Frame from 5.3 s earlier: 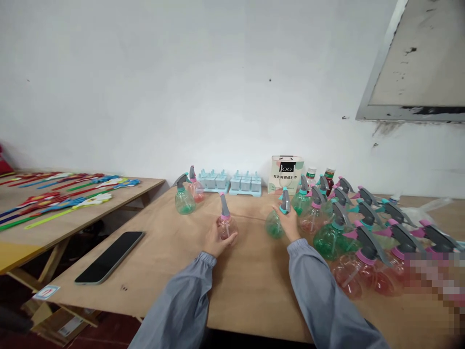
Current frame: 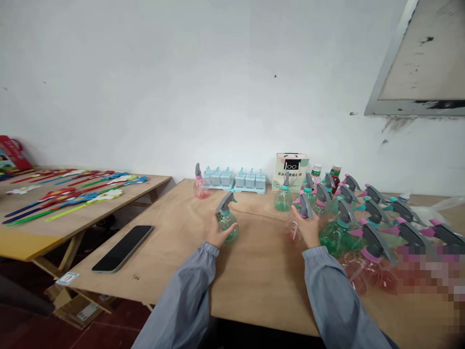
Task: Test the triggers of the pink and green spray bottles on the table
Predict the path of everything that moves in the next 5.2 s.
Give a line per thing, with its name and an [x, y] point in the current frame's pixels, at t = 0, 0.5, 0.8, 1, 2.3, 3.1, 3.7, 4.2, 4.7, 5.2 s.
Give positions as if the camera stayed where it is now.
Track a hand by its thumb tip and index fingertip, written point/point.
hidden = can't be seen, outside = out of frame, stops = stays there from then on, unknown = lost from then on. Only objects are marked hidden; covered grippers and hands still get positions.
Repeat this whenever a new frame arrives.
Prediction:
pink spray bottle: [298, 223] [298, 220] [296, 215] [294, 212] [293, 207] stops
green spray bottle: hidden [227, 221] [227, 221] [228, 222] [255, 232] [271, 243] [273, 250] [272, 246] stops
pink spray bottle: [201, 185] [201, 185] [201, 185] [201, 185] [203, 185] [240, 220] stops
right hand: [291, 207]/[294, 206] [288, 218]/[303, 205] [287, 218]/[301, 207] [284, 212]/[304, 204] [248, 220]/[248, 207] [270, 215]/[262, 212] [271, 218]/[264, 215] [273, 217]/[269, 216] [275, 216]/[271, 217] [277, 216]/[271, 220]

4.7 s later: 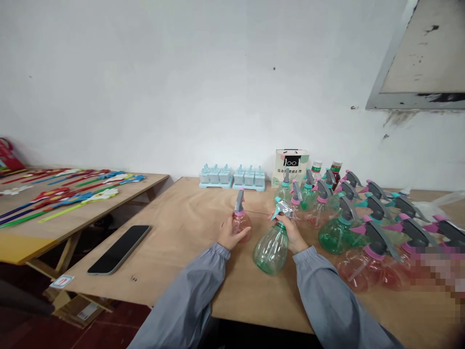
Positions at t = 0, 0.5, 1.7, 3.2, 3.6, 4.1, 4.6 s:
green spray bottle: [272, 243] [275, 244] [304, 235] [301, 232] [284, 231] stops
pink spray bottle: [240, 219] [240, 219] [245, 225] [249, 238] [250, 243] [251, 248] [251, 248]
left hand: [247, 228]/[237, 211] [248, 228]/[236, 211] [246, 229]/[241, 213] [250, 212]/[253, 208] [251, 215]/[258, 209] [251, 220]/[251, 217] [250, 222]/[253, 215]
right hand: [275, 214]/[271, 215] [277, 214]/[272, 218] [287, 248]/[298, 237] [294, 226]/[304, 215] [280, 225]/[286, 215] [281, 226]/[286, 214] [281, 227]/[285, 218]

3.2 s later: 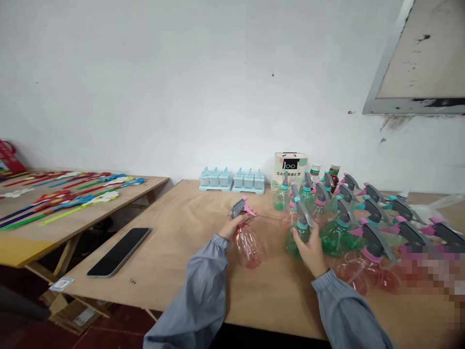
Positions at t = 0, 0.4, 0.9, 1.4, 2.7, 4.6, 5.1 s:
green spray bottle: [299, 236] [282, 235] [281, 235] [281, 235] [281, 235] [276, 234] [264, 235]
pink spray bottle: [248, 241] [248, 246] [249, 251] [250, 251] [243, 240] [198, 184] [200, 186]
left hand: [249, 215]/[252, 212] [249, 218]/[256, 213] [250, 224]/[250, 220] [248, 226]/[252, 218] [247, 219]/[247, 215] [204, 182]/[194, 182] [269, 232]/[261, 206]
right hand: [292, 229]/[302, 218] [279, 228]/[285, 218] [279, 230]/[285, 217] [280, 230]/[283, 221] [277, 232]/[283, 221] [270, 246]/[281, 227] [256, 249]/[268, 226]

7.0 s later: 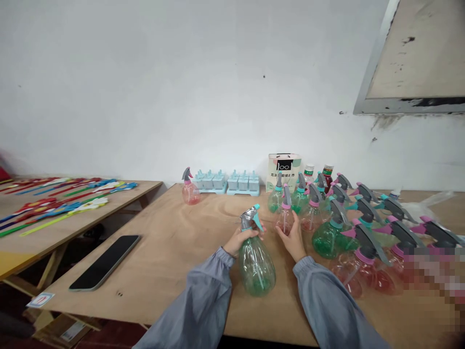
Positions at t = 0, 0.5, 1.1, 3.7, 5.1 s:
green spray bottle: [275, 197] [275, 197] [275, 197] [275, 197] [283, 225]
pink spray bottle: [286, 216] [285, 216] [285, 217] [257, 239] [246, 248]
green spray bottle: [256, 260] [256, 258] [239, 238] [177, 201] [177, 201]
left hand: [259, 233]/[262, 226] [259, 232]/[264, 222] [241, 216]/[241, 205] [266, 240]/[255, 209] [251, 226]/[252, 225]
right hand: [277, 225]/[293, 210] [277, 225]/[292, 210] [277, 226]/[292, 211] [248, 260]/[262, 233] [279, 234]/[295, 219]

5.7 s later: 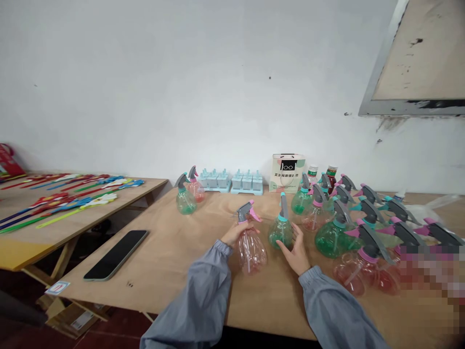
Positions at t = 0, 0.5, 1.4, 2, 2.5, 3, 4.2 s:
green spray bottle: [282, 230] [281, 228] [282, 228] [281, 227] [280, 227] [280, 227] [255, 241]
pink spray bottle: [251, 245] [252, 243] [250, 240] [165, 220] [168, 210] stops
left hand: [255, 224]/[257, 220] [256, 223]/[257, 216] [251, 221]/[250, 217] [168, 205]/[162, 203] [175, 198]/[161, 194] [166, 192]/[137, 189] [261, 221]/[259, 209]
right hand: [279, 239]/[291, 223] [278, 239]/[291, 224] [278, 239]/[291, 224] [278, 239]/[291, 224] [278, 239]/[291, 224] [277, 240]/[292, 224] [342, 266]/[380, 259]

